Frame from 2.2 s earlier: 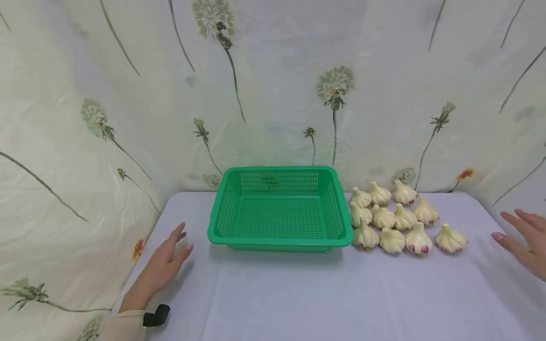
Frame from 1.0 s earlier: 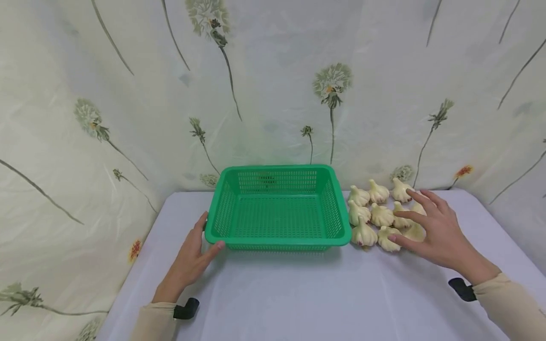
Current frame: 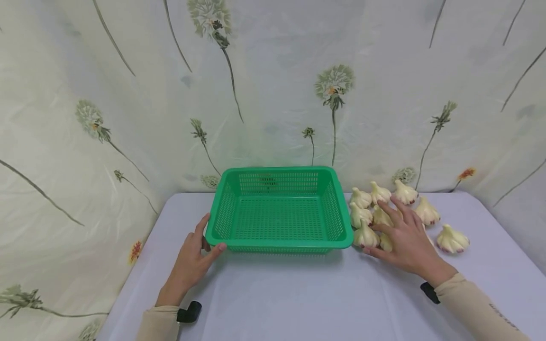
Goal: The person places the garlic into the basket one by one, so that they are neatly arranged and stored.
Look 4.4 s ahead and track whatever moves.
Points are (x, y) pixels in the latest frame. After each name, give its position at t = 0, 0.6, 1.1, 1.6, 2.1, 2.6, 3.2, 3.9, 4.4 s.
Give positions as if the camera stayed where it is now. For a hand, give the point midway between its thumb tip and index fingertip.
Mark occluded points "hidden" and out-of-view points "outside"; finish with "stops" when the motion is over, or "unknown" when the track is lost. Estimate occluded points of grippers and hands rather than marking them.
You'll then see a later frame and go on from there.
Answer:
white garlic bulb: (366, 237) (365, 237) (365, 221) (366, 207) (350, 190) (325, 180) (297, 176) (270, 180) (260, 189)
right hand: (375, 238) (374, 236) (375, 221) (376, 211) (362, 194) (338, 185) (309, 178) (281, 181) (269, 190)

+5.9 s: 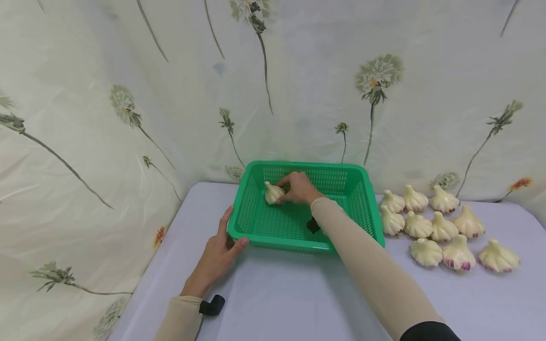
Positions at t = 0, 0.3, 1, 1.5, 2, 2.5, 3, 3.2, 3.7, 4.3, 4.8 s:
right hand: (286, 194) (285, 193) (283, 191) (283, 191) (284, 191) (295, 187) (338, 175) (362, 180) (413, 222) (428, 250) (434, 253)

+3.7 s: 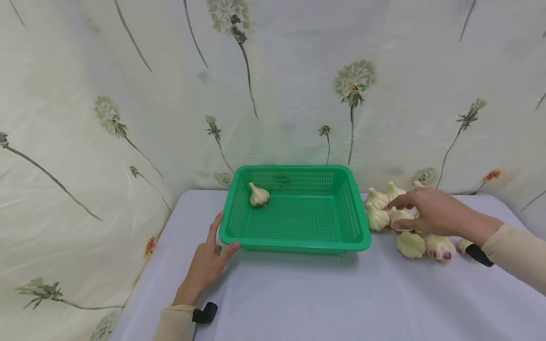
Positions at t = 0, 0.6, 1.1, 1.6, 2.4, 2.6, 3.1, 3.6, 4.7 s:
white garlic bulb: (410, 244) (411, 244) (411, 244) (410, 243) (410, 247) (410, 248) (412, 251) (412, 244) (380, 203)
right hand: (395, 217) (411, 243) (417, 245) (417, 242) (414, 245) (413, 244) (417, 246) (419, 242) (392, 204)

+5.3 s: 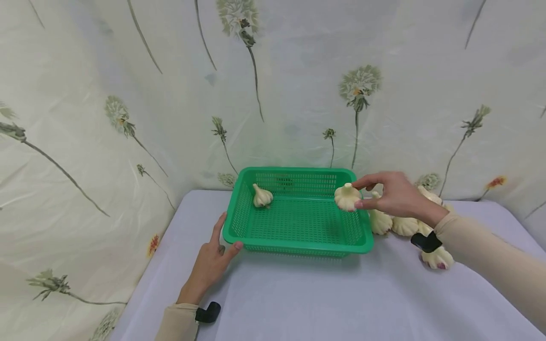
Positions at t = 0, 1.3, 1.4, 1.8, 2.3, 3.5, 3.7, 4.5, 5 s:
white garlic bulb: (347, 197) (292, 191) (289, 191) (280, 196) (283, 194) (283, 195) stops
right hand: (359, 196) (306, 189) (302, 190) (293, 194) (296, 193) stops

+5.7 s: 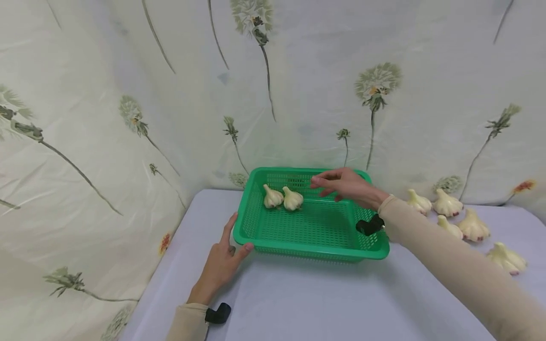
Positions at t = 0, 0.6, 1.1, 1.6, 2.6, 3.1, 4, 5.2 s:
white garlic bulb with purple marks: (458, 261) (458, 261) (458, 261) (458, 261) (456, 261) (448, 260) (444, 258) (397, 201)
right hand: (321, 181) (368, 194) (418, 221) (457, 246) (468, 254) (458, 251) (453, 250) (408, 195)

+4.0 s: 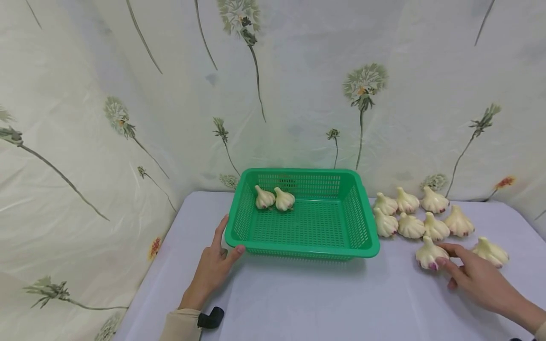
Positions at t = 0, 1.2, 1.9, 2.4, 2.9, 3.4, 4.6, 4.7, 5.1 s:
white garlic bulb with purple marks: (431, 255) (385, 199) (354, 182) (330, 173) (313, 171) (308, 179) (308, 194) (307, 196) (306, 198)
right hand: (440, 246) (396, 194) (367, 177) (343, 171) (327, 169) (321, 177) (319, 191) (319, 193) (318, 196)

